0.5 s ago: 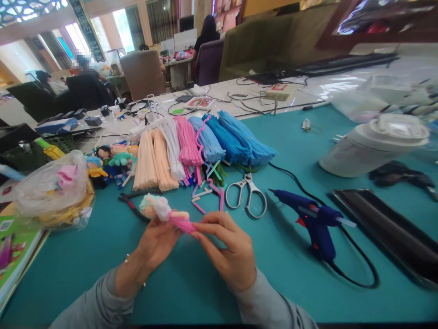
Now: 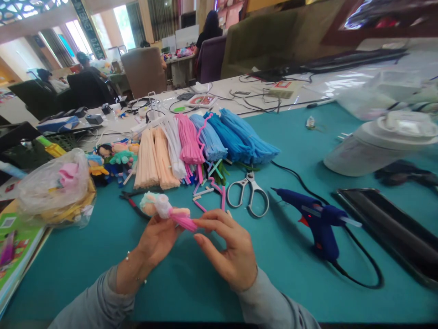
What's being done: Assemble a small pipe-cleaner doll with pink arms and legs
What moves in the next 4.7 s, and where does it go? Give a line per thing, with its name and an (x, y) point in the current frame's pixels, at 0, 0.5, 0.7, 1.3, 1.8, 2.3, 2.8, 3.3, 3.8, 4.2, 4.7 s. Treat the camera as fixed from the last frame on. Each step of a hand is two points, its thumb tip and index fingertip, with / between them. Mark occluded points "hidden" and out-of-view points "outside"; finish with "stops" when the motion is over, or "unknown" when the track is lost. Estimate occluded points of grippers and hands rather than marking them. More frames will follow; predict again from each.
pipe-cleaner doll with pink skirt: (166, 209) (168, 208) (168, 206) (174, 208) (177, 209) (176, 208) (174, 208) (174, 210) (172, 218) stops
left hand: (174, 219)/(170, 207) (174, 216)/(168, 205) (174, 214)/(169, 203) (180, 214)/(180, 205) (183, 218)/(182, 207) (183, 216)/(182, 207) (182, 215)/(183, 206) (182, 219)/(180, 209) (182, 227)/(178, 214) stops
right hand: (197, 229)/(193, 224) (206, 216)/(199, 220) (208, 213)/(203, 221) (199, 232)/(193, 223) (191, 233)/(186, 220) (193, 232)/(186, 219) (198, 228)/(190, 223) (197, 230)/(187, 228) (199, 222)/(198, 228) (202, 219)/(198, 230) (199, 220)/(197, 225)

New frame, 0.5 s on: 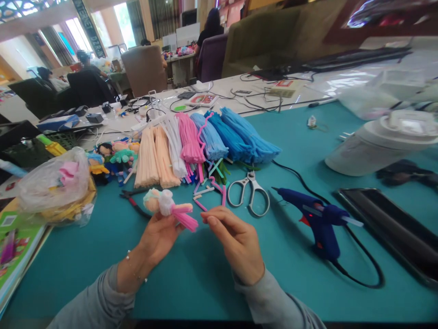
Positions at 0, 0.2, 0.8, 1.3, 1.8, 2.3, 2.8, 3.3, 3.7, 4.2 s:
pipe-cleaner doll with pink skirt: (168, 207) (168, 205) (175, 206) (178, 208) (177, 207) (175, 207) (175, 209) (173, 217) stops
left hand: (175, 215)/(169, 203) (175, 213)/(169, 202) (181, 213)/(180, 204) (184, 217)/(182, 206) (184, 215)/(182, 206) (183, 213)/(184, 205) (183, 218)/(181, 208) (182, 226)/(178, 213) stops
right hand: (207, 215)/(199, 219) (209, 212)/(203, 220) (200, 231)/(194, 222) (192, 232)/(186, 219) (194, 231)/(186, 218) (199, 227)/(191, 222) (198, 229)/(188, 227) (200, 221)/(199, 227) (203, 218)/(199, 229) (200, 219)/(198, 224)

